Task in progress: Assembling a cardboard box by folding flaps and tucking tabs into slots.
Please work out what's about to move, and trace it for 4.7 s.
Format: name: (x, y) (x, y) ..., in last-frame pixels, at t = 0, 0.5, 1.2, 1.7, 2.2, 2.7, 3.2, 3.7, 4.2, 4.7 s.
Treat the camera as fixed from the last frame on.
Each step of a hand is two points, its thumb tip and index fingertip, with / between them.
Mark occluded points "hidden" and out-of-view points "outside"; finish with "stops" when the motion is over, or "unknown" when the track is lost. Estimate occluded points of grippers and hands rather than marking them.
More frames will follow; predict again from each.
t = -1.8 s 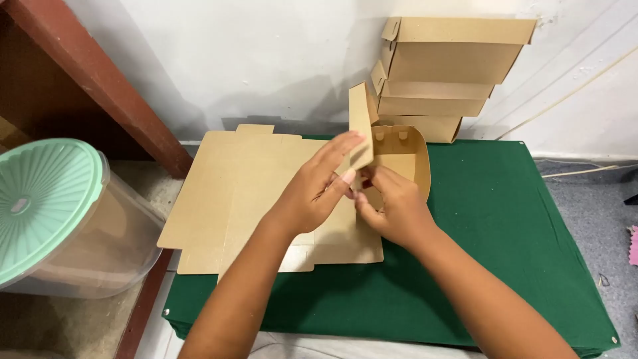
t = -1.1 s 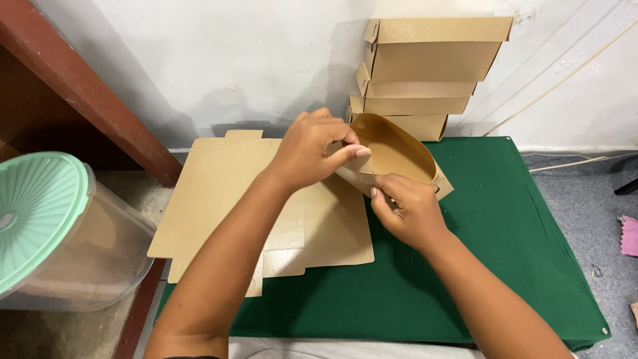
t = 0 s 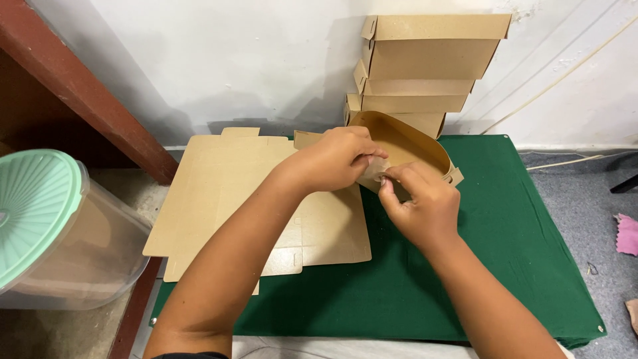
brown cardboard box with hinged lid: (397, 156) (398, 156) (389, 157) (388, 156) (388, 157) (383, 165) (373, 172) (342, 178) (334, 176) (333, 179)
left hand: (368, 158)/(382, 158) (372, 157)/(381, 161) (363, 165)/(374, 174) (366, 166)/(375, 175) (364, 179)/(375, 172) (360, 180)/(383, 147) (351, 185)/(368, 144) (306, 185)/(286, 133) (280, 154)/(280, 135) (272, 168)/(275, 168)
right hand: (387, 179)/(384, 178) (391, 178)/(388, 174) (378, 183)/(378, 182) (378, 177)/(382, 178) (375, 175)/(384, 166) (382, 172)/(379, 185) (364, 177)/(363, 183) (365, 159)/(356, 149) (398, 154)/(396, 144) (395, 160)/(394, 169)

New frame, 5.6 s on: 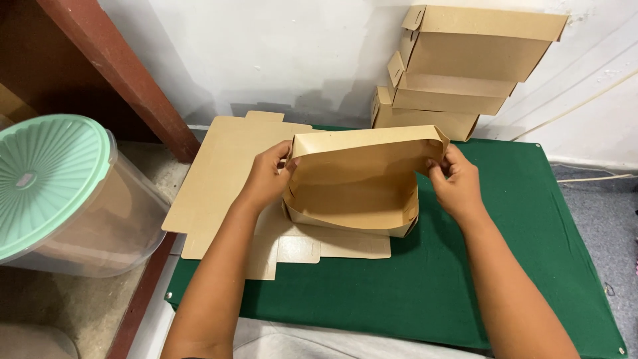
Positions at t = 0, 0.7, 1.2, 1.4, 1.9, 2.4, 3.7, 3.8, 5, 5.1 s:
brown cardboard box with hinged lid: (359, 182) (358, 185) (359, 192) (359, 191) (358, 192) (360, 172) (367, 163) (365, 162) (368, 152) (368, 153)
left hand: (296, 161)/(302, 150) (297, 154)/(303, 147) (293, 192)/(290, 142) (324, 216)/(318, 159) (321, 200)/(314, 170) (328, 180)/(319, 158) (314, 157)/(304, 124) (317, 157)/(299, 124) (330, 162)/(305, 138) (327, 159)/(302, 137)
right hand: (430, 159)/(428, 155) (405, 172)/(398, 162) (411, 179)/(401, 168) (412, 182)/(400, 166) (411, 234)/(403, 172) (406, 197)/(403, 155) (424, 173)/(429, 134) (422, 171)/(426, 135) (435, 154)/(436, 136) (440, 152)/(439, 135)

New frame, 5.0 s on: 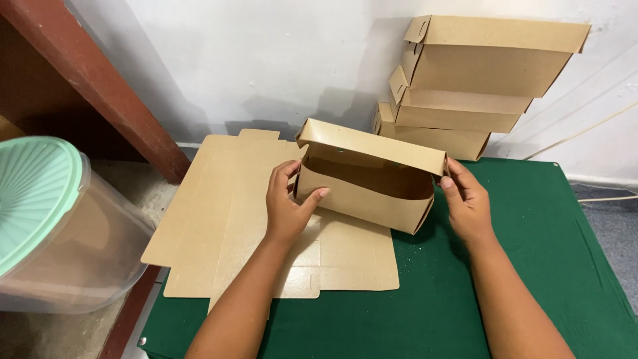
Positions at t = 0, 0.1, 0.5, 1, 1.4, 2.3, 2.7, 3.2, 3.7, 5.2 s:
brown cardboard box with hinged lid: (370, 177) (370, 179) (362, 178) (356, 185) (354, 187) (349, 190) (345, 190) (343, 186) (341, 186) (346, 187)
left hand: (327, 189)/(299, 162) (324, 186)/(296, 161) (317, 181)/(287, 158) (317, 182)/(294, 156) (315, 184)/(290, 155) (314, 184)/(286, 157) (310, 182)/(283, 164) (301, 182)/(272, 158) (281, 175)/(282, 159) (296, 180)/(289, 159)
right hand: (446, 179)/(446, 159) (452, 177)/(449, 158) (432, 197)/(439, 174) (410, 214)/(425, 181) (407, 223)/(417, 186) (397, 222)/(405, 192) (393, 229)/(389, 201) (391, 229)/(382, 202) (388, 219)/(382, 205) (420, 205)/(401, 182)

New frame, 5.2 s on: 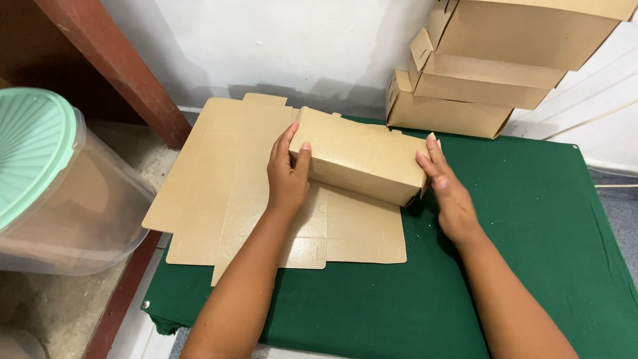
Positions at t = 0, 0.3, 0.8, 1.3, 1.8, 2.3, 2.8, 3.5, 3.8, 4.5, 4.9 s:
brown cardboard box with hinged lid: (359, 157) (361, 160) (348, 150) (348, 150) (345, 149) (370, 134) (355, 127) (369, 122) stops
left hand: (304, 147)/(297, 125) (298, 142)/(289, 121) (387, 210)/(383, 182) (379, 220)/(379, 170) (383, 225)/(365, 150) (373, 194)/(363, 170) (371, 190)/(359, 177) (374, 194)/(367, 184) (373, 194)/(369, 186) (381, 202)/(380, 196) (380, 201)/(379, 194)
right hand: (439, 178)/(418, 153) (436, 167)/(431, 144) (405, 190)/(405, 173) (404, 190)/(405, 168) (389, 198)/(387, 172) (437, 172)/(431, 183) (409, 189)/(416, 161) (436, 167)/(431, 146) (433, 170)/(431, 146) (412, 167)/(428, 144) (412, 164)/(428, 146)

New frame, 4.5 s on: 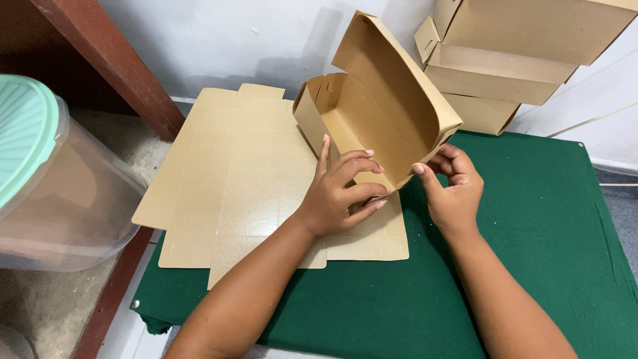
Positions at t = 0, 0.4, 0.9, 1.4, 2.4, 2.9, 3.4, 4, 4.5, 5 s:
brown cardboard box with hinged lid: (375, 112) (376, 112) (381, 114) (370, 110) (371, 121) (369, 119) (385, 144) (390, 163) (386, 172) (389, 171)
left hand: (384, 200)/(383, 193) (383, 198)/(383, 192) (381, 196)/(378, 190) (424, 174)/(404, 132) (442, 150)/(437, 138) (436, 150)/(434, 139) (368, 41)/outside (299, 110)/(325, 74) (331, 123)/(338, 112) (316, 126)/(329, 111)
right hand: (417, 164)/(434, 141) (418, 162)/(434, 144) (432, 159)/(441, 148) (417, 166)/(425, 148) (426, 161)/(424, 153) (424, 161)/(427, 152) (448, 159)/(444, 153) (458, 163)/(462, 150) (477, 155)/(466, 163) (476, 142)/(468, 162)

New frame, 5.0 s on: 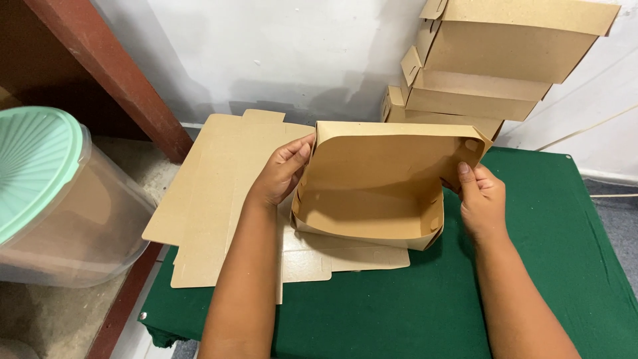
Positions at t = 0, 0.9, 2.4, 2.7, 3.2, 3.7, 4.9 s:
brown cardboard box with hinged lid: (379, 184) (379, 182) (386, 174) (387, 169) (382, 169) (382, 163) (372, 143)
left hand: (310, 145)/(322, 132) (319, 146)/(323, 135) (301, 172)/(313, 135) (325, 186)/(319, 144) (328, 165)/(318, 140) (323, 158)/(318, 135) (390, 188)/(348, 149)
right hand: (457, 156)/(451, 175) (468, 170)/(461, 182) (421, 205)/(443, 159) (422, 200)/(444, 154) (434, 211)/(436, 159) (433, 209)/(437, 158) (398, 212)/(419, 162)

